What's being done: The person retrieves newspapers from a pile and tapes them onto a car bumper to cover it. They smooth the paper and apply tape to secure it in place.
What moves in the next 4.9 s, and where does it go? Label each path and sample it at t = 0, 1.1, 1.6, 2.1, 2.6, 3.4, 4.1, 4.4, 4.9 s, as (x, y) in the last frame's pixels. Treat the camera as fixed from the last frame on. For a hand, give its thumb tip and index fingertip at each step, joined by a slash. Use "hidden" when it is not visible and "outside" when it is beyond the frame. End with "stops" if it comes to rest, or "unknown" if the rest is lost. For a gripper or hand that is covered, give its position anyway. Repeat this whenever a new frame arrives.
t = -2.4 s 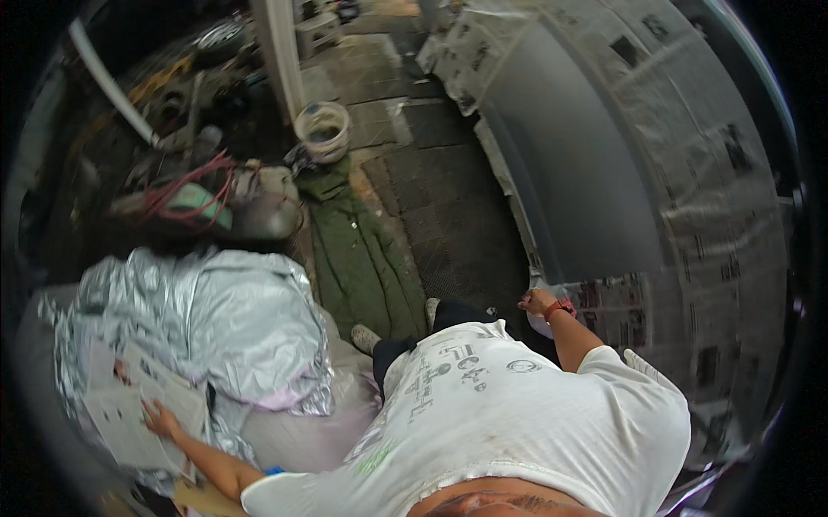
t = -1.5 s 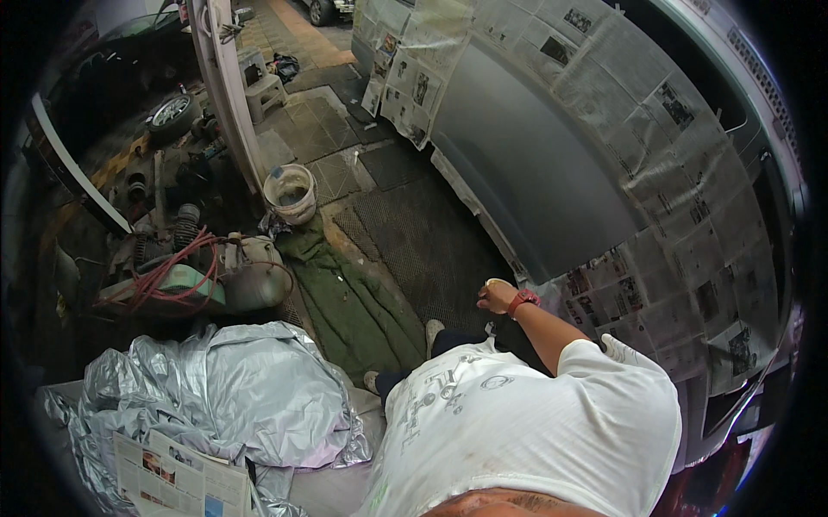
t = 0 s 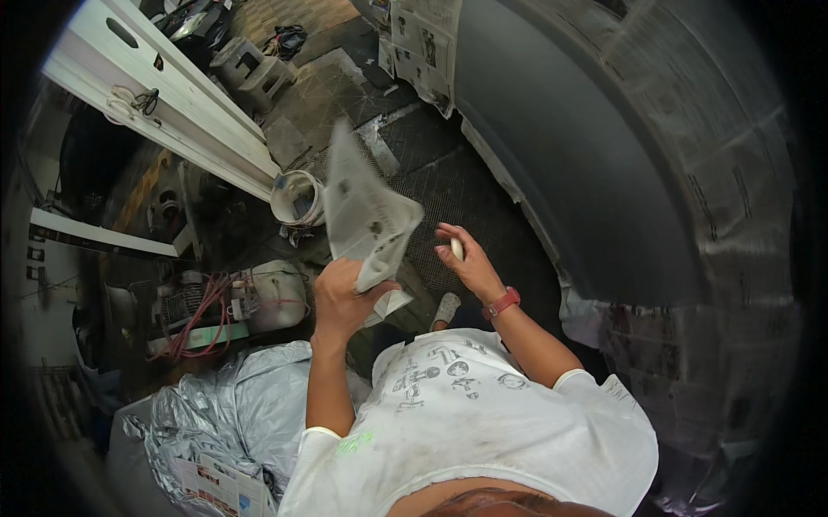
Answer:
newspaper sheet with airplane photo: (367, 222) (361, 77) (371, 16) outside outside outside outside outside outside
roll of masking tape: (457, 248) (453, 10) outside outside hidden outside outside outside outside
left hand: (393, 288)/(380, 267) (279, 15)/(279, 17) outside outside outside outside outside unknown
right hand: (438, 250)/(442, 225) (441, 17)/(448, 22) outside outside unknown

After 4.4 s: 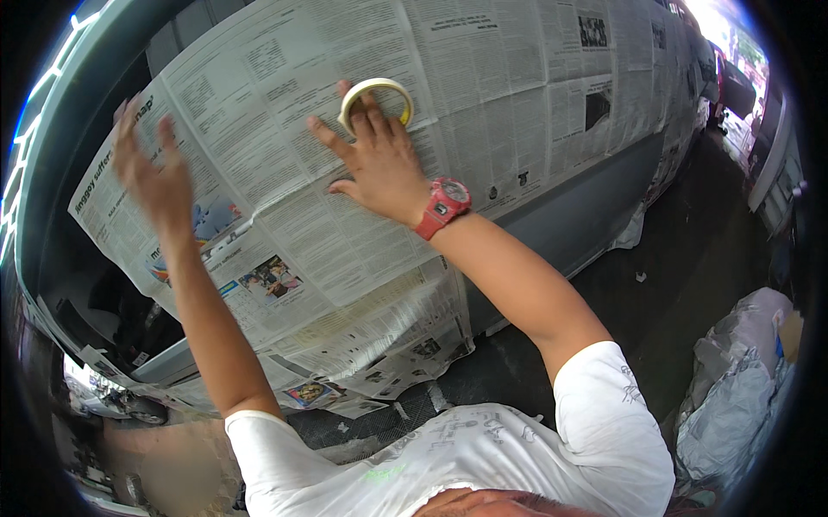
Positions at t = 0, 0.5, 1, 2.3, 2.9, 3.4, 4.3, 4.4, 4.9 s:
roll of masking tape: (376, 109) (279, 63) (305, 81) hidden (469, 224) (458, 255) (511, 345) (530, 361) (476, 370)
left hand: (170, 114)/(136, 97) (248, 72)/(248, 42) (222, 55)/(225, 61) (290, 46)/(278, 10) (427, 118)/(415, 108) (427, 98)/(418, 59) (427, 263)/(448, 233) (435, 286)/(447, 251) (465, 359)/(460, 362)
right hand: (333, 187)/(307, 122) (276, 76)/(272, 23) (282, 90)/(286, 47) (380, 12)/(375, 5) (461, 211)/(460, 200) (450, 229)/(449, 239) (515, 323)/(509, 328) (528, 342)/(523, 342) (477, 377)/(473, 349)

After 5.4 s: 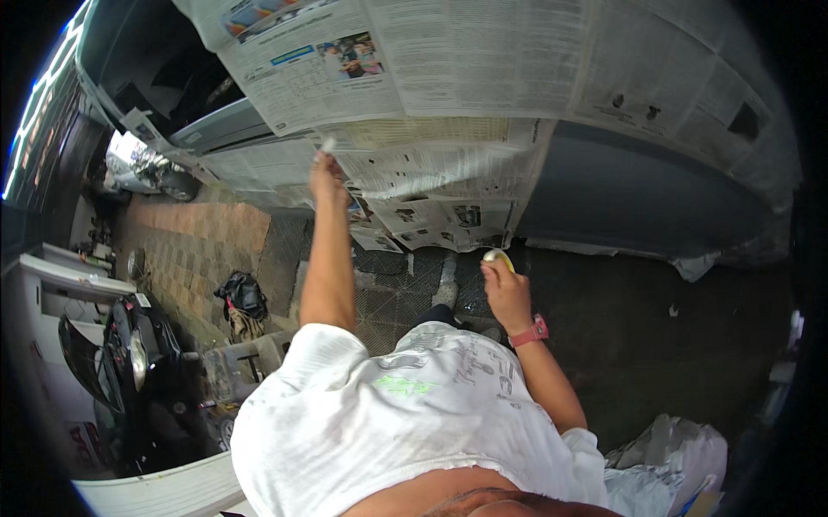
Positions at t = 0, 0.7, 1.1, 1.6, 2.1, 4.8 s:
roll of masking tape: (498, 264) (536, 298) (501, 238) (516, 206) (541, 128) (582, 393)
left hand: (318, 150)/(324, 151) (278, 127)/(271, 133) (291, 142)/(290, 148) (426, 149)/(420, 150) (433, 111)/(415, 114) unknown
right hand: (485, 267)/(486, 265) (532, 290)/(530, 294) (495, 244)/(516, 210) (505, 202)/(507, 194) (536, 115)/(545, 122) (584, 388)/(587, 388)

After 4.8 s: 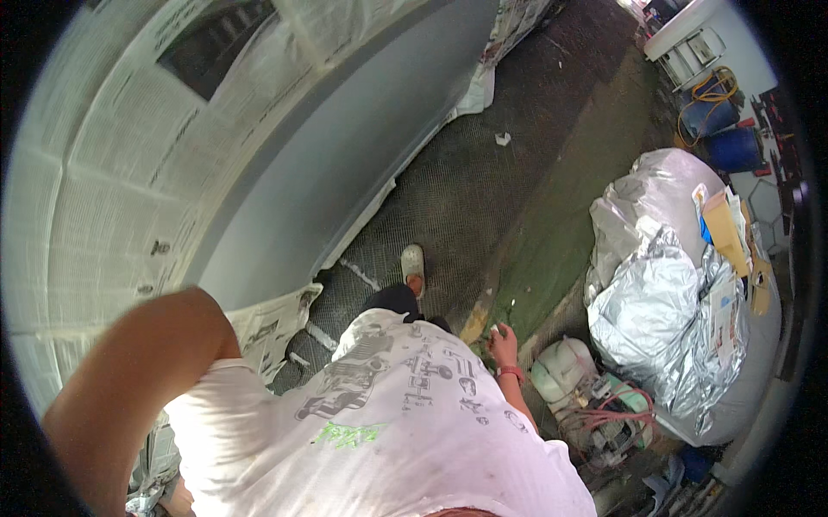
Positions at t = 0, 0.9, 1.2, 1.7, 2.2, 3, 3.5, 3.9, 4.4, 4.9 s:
roll of masking tape: (497, 331) (561, 271) (571, 226) (574, 260) (603, 229) (621, 225) (626, 228) (631, 220) (641, 212) (642, 217)
left hand: (397, 186)/(462, 23) (377, 95)/(342, 67) (564, 204)/(545, 180) (558, 253)/(551, 256) (530, 272)/(524, 272) (542, 275)/(537, 270) (549, 282)/(541, 278) (551, 285)/(546, 283) (574, 291)/(570, 285) (583, 289)/(576, 285)
right hand: (493, 329)/(498, 321) (557, 281)/(560, 261) (574, 243)/(571, 202) (582, 263)/(561, 238) (597, 234)/(597, 230) (615, 229)/(614, 226) (619, 234)/(619, 230) (629, 209)/(625, 209) (641, 189)/(635, 193) (638, 194)/(635, 198)

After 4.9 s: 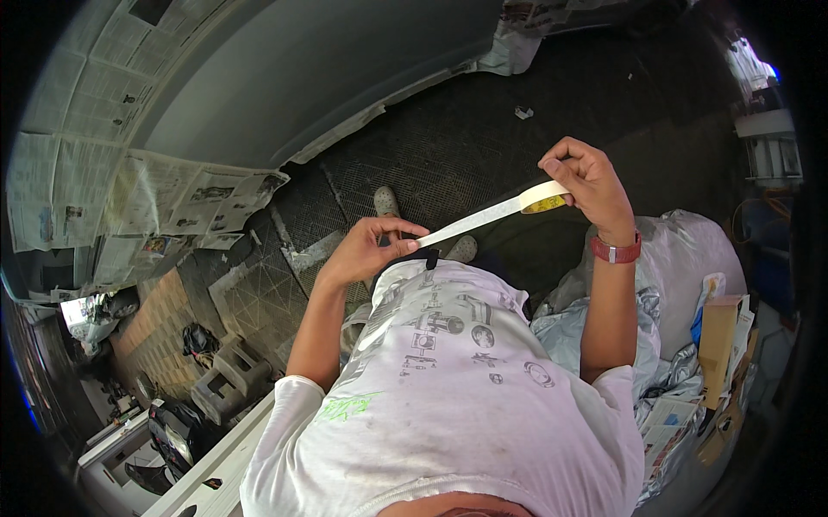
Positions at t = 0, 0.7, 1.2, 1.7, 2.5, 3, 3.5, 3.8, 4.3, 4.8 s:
roll of masking tape: (543, 196) (548, 198) (542, 202) (542, 197) (525, 204) (514, 210) (504, 212) (497, 215) (498, 206) (508, 198)
left hand: (420, 248)/(421, 241) (424, 251)/(431, 241) (433, 247)/(433, 237) (441, 243)/(442, 237) (449, 249)/(451, 241) (452, 246)/(455, 236) (456, 243)/(459, 236) (454, 244)/(460, 231) (457, 230)/(455, 223) (456, 225)/(457, 218)
right hand: (543, 161)/(544, 169) (546, 160)/(548, 169) (541, 165)/(543, 174) (537, 159)/(541, 168) (516, 167)/(523, 175) (504, 177)/(509, 183) (492, 183)/(498, 187) (484, 192)/(491, 191) (481, 182)/(493, 178) (489, 173)/(506, 170)

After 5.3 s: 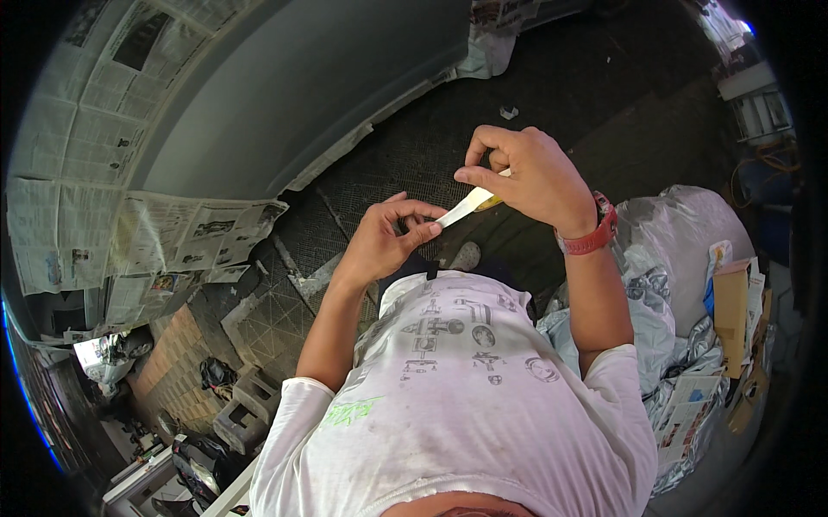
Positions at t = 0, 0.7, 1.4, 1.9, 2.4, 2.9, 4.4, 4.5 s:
roll of masking tape: (488, 195) (501, 175) (484, 189) (500, 173) (482, 187) (470, 195) (463, 194) (473, 186)
right hand: (464, 174)/(482, 168) (473, 151)/(494, 144) (456, 164)/(475, 159) (471, 145)/(490, 141) (451, 161)/(472, 155) (443, 167)/(463, 161) (435, 166)/(456, 161) (442, 158)/(463, 154)

